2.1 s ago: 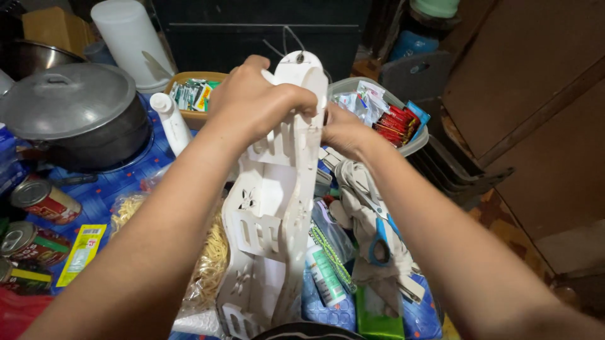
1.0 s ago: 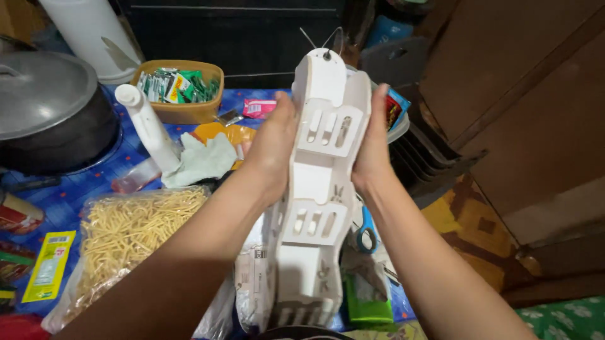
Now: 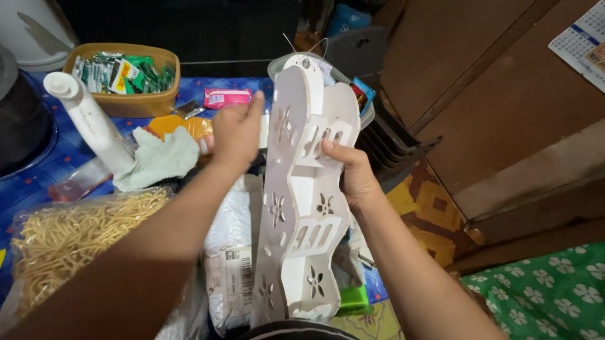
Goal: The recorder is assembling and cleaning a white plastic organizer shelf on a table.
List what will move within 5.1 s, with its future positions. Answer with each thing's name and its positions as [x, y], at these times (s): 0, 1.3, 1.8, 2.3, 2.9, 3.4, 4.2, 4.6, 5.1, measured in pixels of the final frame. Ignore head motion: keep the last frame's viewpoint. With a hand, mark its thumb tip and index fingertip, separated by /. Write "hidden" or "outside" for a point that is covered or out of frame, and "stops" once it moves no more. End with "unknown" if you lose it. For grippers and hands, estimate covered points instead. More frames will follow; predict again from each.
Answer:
white plastic organizer shelf: [307, 194] [300, 203] [295, 204] [285, 216] [270, 199] [268, 194] [264, 189] [257, 189] [247, 182]
roll of clear tape: [264, 130] [198, 103] [202, 109] [314, 137] [326, 130] [322, 132] [350, 117] [308, 118] hidden
left hand: [261, 95]/[255, 127] [173, 78]/[174, 82] [195, 84]/[195, 92] [296, 111]/[290, 126] [310, 98]/[314, 114] [277, 85]/[247, 59] [245, 104]/[240, 79] [232, 104]/[235, 80] [211, 103]/[226, 78]
right hand: [326, 145]/[308, 138] [338, 153]/[315, 139] [309, 148]/[297, 148] [300, 136]/[296, 120] [302, 149]/[291, 139] [310, 132]/[285, 130] [361, 112]/[348, 106] [312, 116]/[303, 113] [261, 133]/[254, 126]

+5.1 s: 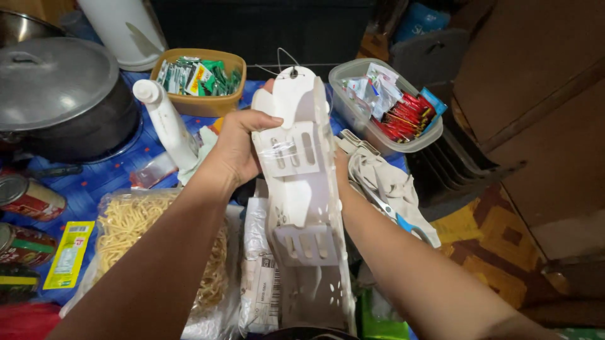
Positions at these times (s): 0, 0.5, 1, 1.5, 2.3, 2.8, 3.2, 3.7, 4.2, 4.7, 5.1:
white plastic organizer shelf: [301, 200] [316, 199] [329, 203] [357, 206] [393, 229] [379, 225] [378, 222] [349, 228] [344, 234] [347, 224] [344, 213]
roll of clear tape: hidden hidden hidden hidden [336, 148] [313, 137] [283, 117] [305, 151] [363, 176] [391, 172] [392, 156]
left hand: [273, 119]/[289, 91] [290, 101]/[316, 111] [286, 111]/[317, 118] [310, 99]/[331, 102] [352, 143]/[333, 145] [329, 143]/[305, 135] [276, 78]/[286, 93] [298, 111]/[269, 132] [358, 135]/[330, 160] [337, 93]/[355, 94] [334, 136]/[320, 120]
right hand: [316, 144]/[310, 136] [349, 109]/[311, 124] [364, 109]/[323, 118] [421, 103]/[360, 105] [438, 142]/[398, 134] [403, 158]/[391, 152] [388, 161]/[384, 148] [345, 162]/[352, 127] [449, 140]/[399, 99] [394, 170]/[424, 153] [392, 159]/[416, 140]

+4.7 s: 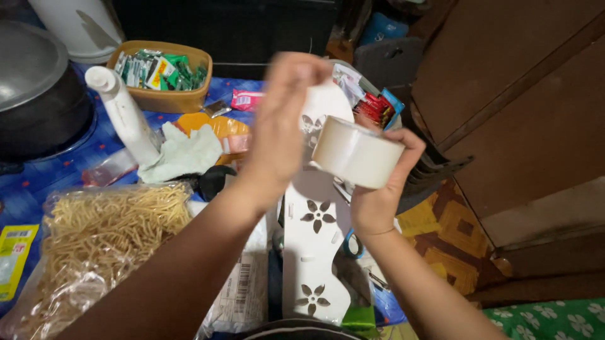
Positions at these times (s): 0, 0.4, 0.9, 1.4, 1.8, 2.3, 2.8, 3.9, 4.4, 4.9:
white plastic organizer shelf: [314, 198] [315, 199] [315, 205] [283, 220] [290, 223] [292, 223] [297, 220] [308, 221] [303, 221] [305, 215]
roll of clear tape: [357, 153] [359, 141] [347, 132] [286, 129] [276, 126] [278, 129] [286, 128] [318, 149] [309, 151] [317, 148]
blue-handled scissors: [353, 241] [353, 241] [353, 241] [353, 241] [377, 222] [391, 195] [342, 129] [364, 127] [348, 144] [337, 243]
left hand: [305, 70]/[323, 75] [306, 123]/[293, 109] [317, 170]/[313, 131] [285, 166]/[275, 104] [282, 169]/[266, 113] [283, 170]/[262, 119] [289, 169]/[268, 118] [287, 181]/[277, 140] [293, 154]/[295, 151] [306, 147]/[308, 150]
right hand: [359, 151]/[387, 136] [359, 144]/[381, 126] [354, 158]/[368, 121] [372, 219]/[375, 214] [385, 231]/[384, 224] [411, 205]/[389, 205] [327, 154]/[328, 138] [342, 143]/[356, 140] [336, 166]/[358, 164] [333, 262]/[347, 281]

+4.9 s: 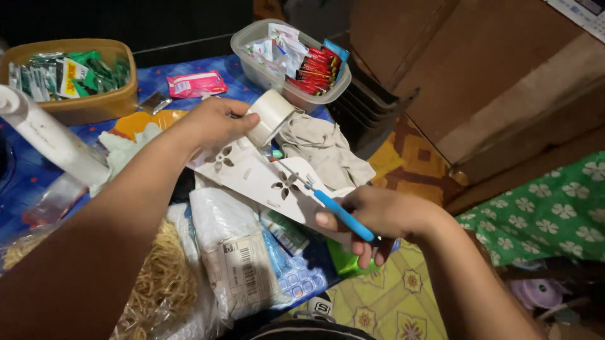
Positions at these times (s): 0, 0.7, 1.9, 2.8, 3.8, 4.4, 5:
white plastic organizer shelf: [279, 187] [272, 185] [287, 187] [286, 195] [290, 202] [296, 209] outside
blue-handled scissors: [321, 198] [295, 193] [326, 179] hidden [314, 138] stops
left hand: [258, 119]/[262, 121] [259, 124]/[258, 116] [260, 109]/[262, 109] [246, 146]/[245, 126] [234, 153]/[191, 143] [247, 199]/[116, 142] unknown
right hand: [320, 220]/[337, 232] [301, 202]/[324, 231] [315, 198]/[343, 206] [270, 109]/[277, 113] [269, 147]/[266, 143] [332, 156]/[307, 101] unknown

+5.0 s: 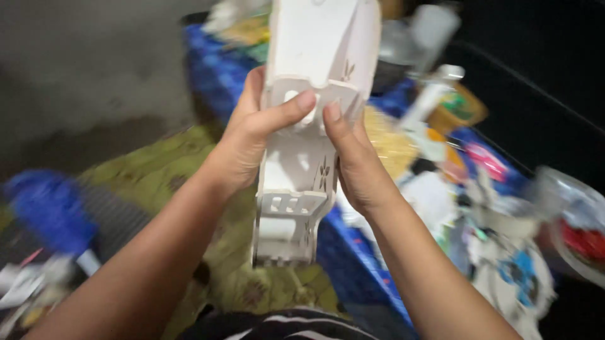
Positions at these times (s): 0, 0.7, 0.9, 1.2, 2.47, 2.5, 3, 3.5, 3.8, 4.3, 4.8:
white plastic organizer shelf: [307, 132] [251, 184] [363, 188] [414, 182] [420, 179] stops
blue-handled scissors: [519, 272] [519, 272] [519, 272] [519, 272] outside outside [554, 285] [512, 326] stops
off-white cleaning rag: [512, 279] [512, 279] [512, 279] [512, 279] [532, 266] [535, 262] [478, 196] [343, 232] [245, 295] outside [97, 322]
left hand: [306, 96]/[290, 65] [214, 111]/[210, 101] [316, 162]/[320, 148] [399, 266]/[378, 171] [546, 255]/[542, 247] [551, 242]/[552, 236] [469, 158]/[503, 153] [275, 245]/[352, 215] [162, 302]/[182, 284] outside/[105, 327] [41, 306]/[50, 300]
right hand: [339, 103]/[326, 73] [235, 213]/[256, 174] [382, 185]/[368, 170] [440, 174]/[406, 171] outside outside [548, 292]/[550, 280] [414, 284]/[368, 255] [295, 292]/[276, 269] outside [70, 308]/[59, 302]

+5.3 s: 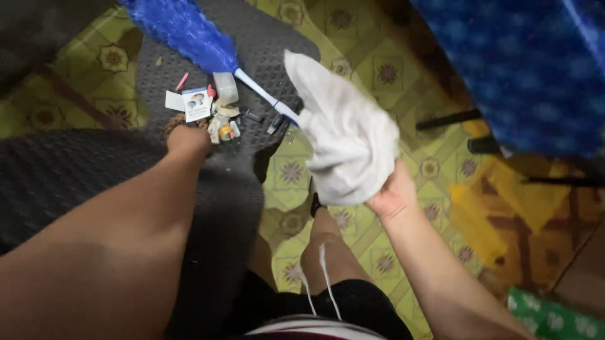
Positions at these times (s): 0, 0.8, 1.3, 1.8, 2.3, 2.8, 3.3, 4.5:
off-white cleaning rag: [345, 137] [275, 171] [277, 174] [285, 175] [442, 159] outside outside outside
brown beaded bracelet: [180, 126] [173, 125] [169, 124] [170, 149] [452, 207] hidden hidden hidden
left hand: [214, 133]/[198, 138] [191, 119]/[189, 120] [186, 138]/[139, 127] [180, 130]/[182, 142] [459, 185]/[435, 127] unknown
right hand: [389, 142]/[361, 130] [299, 156]/[277, 158] [296, 172]/[276, 172] [299, 160]/[278, 164] [497, 142]/[463, 132] outside outside outside

